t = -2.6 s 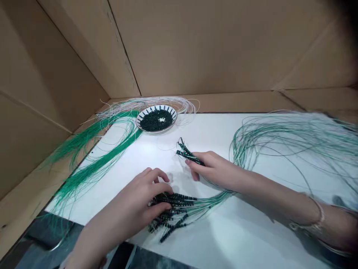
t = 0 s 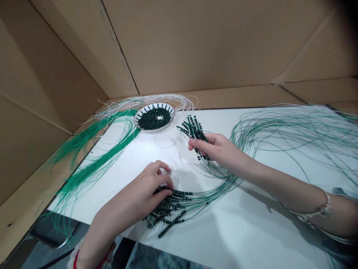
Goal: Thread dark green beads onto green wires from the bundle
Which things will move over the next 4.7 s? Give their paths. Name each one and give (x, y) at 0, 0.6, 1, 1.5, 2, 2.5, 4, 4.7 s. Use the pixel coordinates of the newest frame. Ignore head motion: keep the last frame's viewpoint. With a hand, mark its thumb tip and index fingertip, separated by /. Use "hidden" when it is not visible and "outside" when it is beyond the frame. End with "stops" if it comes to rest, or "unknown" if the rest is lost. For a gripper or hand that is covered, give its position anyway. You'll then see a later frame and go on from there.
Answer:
bunch of green wires with dark green beads: (199, 140) (193, 156) (190, 164) (190, 156) (191, 160) (191, 161) (190, 165) (191, 161)
left hand: (168, 188)/(173, 194) (167, 179)/(171, 183) (171, 170)/(168, 154) (157, 184)/(172, 190) (159, 186)/(170, 191) (162, 175)/(172, 180) (173, 168)/(178, 173) (158, 216)/(167, 213)
right hand: (186, 142)/(190, 151) (176, 163)/(188, 173) (176, 180)/(192, 178) (177, 168)/(192, 172) (177, 173)/(195, 173) (176, 172)/(191, 175) (175, 177)/(182, 186) (175, 174)/(194, 176)

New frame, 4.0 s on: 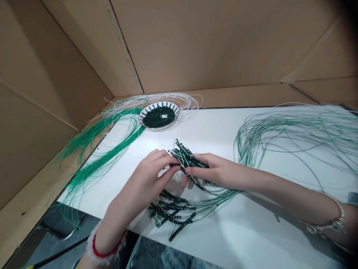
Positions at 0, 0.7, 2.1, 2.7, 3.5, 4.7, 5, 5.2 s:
left hand: (177, 166)/(182, 171) (161, 212)/(170, 209) (161, 208)/(172, 213) (176, 172)/(181, 166) (164, 209)/(173, 217) (164, 219)/(177, 213) (168, 219)/(178, 220) (169, 207)/(179, 195)
right hand: (179, 174)/(185, 183) (179, 172)/(198, 174) (182, 177)/(196, 174) (184, 182)/(195, 179) (180, 181)/(196, 177) (181, 181)/(192, 183) (182, 181)/(194, 184) (182, 181)/(194, 185)

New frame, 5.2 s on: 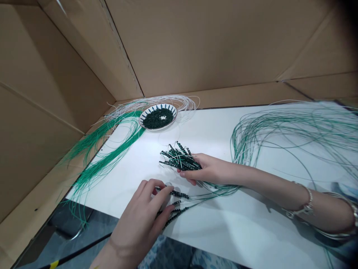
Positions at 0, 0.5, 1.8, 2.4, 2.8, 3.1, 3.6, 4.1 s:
bunch of green wires with dark green beads: (188, 163) (188, 163) (188, 163) (180, 188) (183, 198) (196, 192) (192, 182) (171, 162)
left hand: (168, 201)/(176, 190) (166, 200)/(176, 190) (167, 200)/(173, 204) (167, 211)/(153, 186) (181, 209)/(173, 169) (183, 208)/(184, 183) (184, 199)/(181, 191) (171, 186)/(172, 169)
right hand: (178, 176)/(189, 180) (178, 176)/(186, 178) (179, 176)/(188, 179) (183, 199)/(186, 195) (189, 230)/(175, 191) (218, 229)/(194, 180) (202, 192)/(199, 181) (196, 161)/(196, 157)

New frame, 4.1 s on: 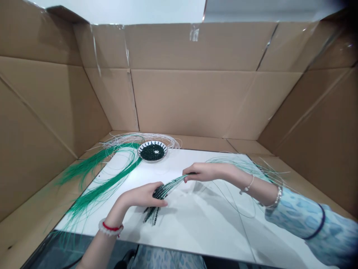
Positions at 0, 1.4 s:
bunch of green wires with dark green beads: (169, 187) (180, 169)
left hand: (170, 203)/(169, 192) (189, 169)/(183, 181)
right hand: (185, 186)/(184, 184) (188, 160)/(190, 167)

